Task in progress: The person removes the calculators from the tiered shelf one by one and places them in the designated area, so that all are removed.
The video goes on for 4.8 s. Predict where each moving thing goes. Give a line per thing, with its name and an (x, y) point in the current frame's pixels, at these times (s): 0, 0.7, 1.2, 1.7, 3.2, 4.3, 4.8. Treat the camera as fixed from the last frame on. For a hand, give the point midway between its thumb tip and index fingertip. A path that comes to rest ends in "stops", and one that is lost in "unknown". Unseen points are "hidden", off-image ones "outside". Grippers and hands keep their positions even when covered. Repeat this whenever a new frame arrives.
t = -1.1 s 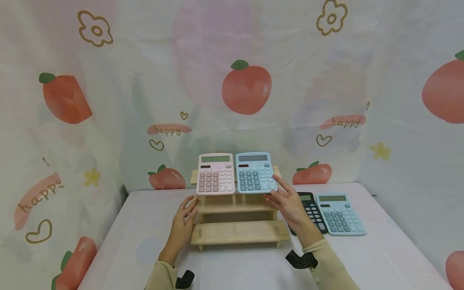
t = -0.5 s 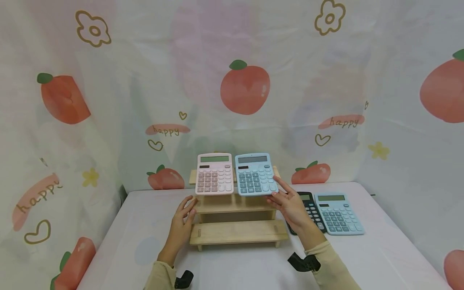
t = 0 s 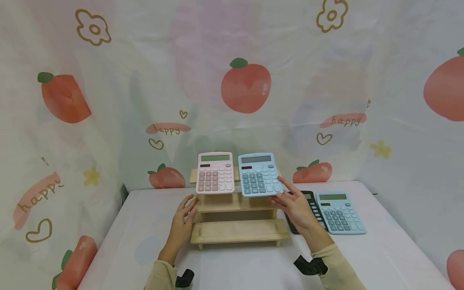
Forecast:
light blue calculator: (260, 174) (265, 178) (270, 184) (278, 193) (308, 219) (321, 242) (322, 249)
right hand: (285, 184) (291, 188) (298, 194) (306, 203) (338, 232) (350, 255) (354, 263)

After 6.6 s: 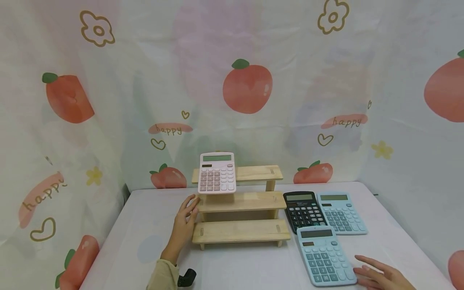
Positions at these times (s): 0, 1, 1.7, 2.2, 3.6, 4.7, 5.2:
right hand: (363, 260) (335, 229) (310, 214) (288, 204) (245, 179) (241, 180) (245, 182)

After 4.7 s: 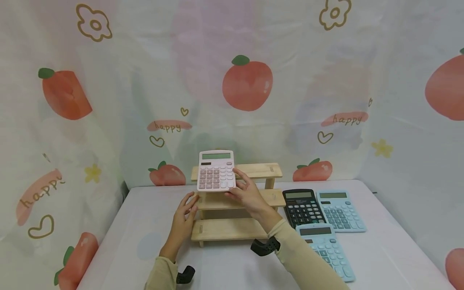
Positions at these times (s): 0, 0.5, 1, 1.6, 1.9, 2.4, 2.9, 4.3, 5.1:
pink calculator: (217, 170) (219, 172) (225, 175) (234, 181) (237, 184) (244, 189) (252, 192) (283, 211) (306, 215)
right hand: (240, 178) (244, 180) (252, 182) (260, 189) (264, 191) (271, 196) (280, 201) (312, 218) (336, 222)

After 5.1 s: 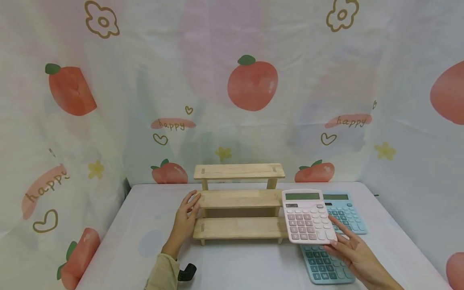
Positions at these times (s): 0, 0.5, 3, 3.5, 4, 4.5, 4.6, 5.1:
pink calculator: (308, 216) (326, 220) hidden hidden (365, 248) stops
right hand: (338, 223) (358, 234) unknown

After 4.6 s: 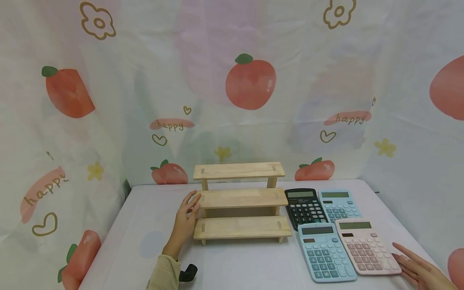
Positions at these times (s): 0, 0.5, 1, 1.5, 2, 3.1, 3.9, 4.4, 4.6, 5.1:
right hand: (401, 247) (403, 242) (388, 226) (374, 220) (358, 209) (326, 194) (313, 187) (302, 182) (298, 182) (293, 185)

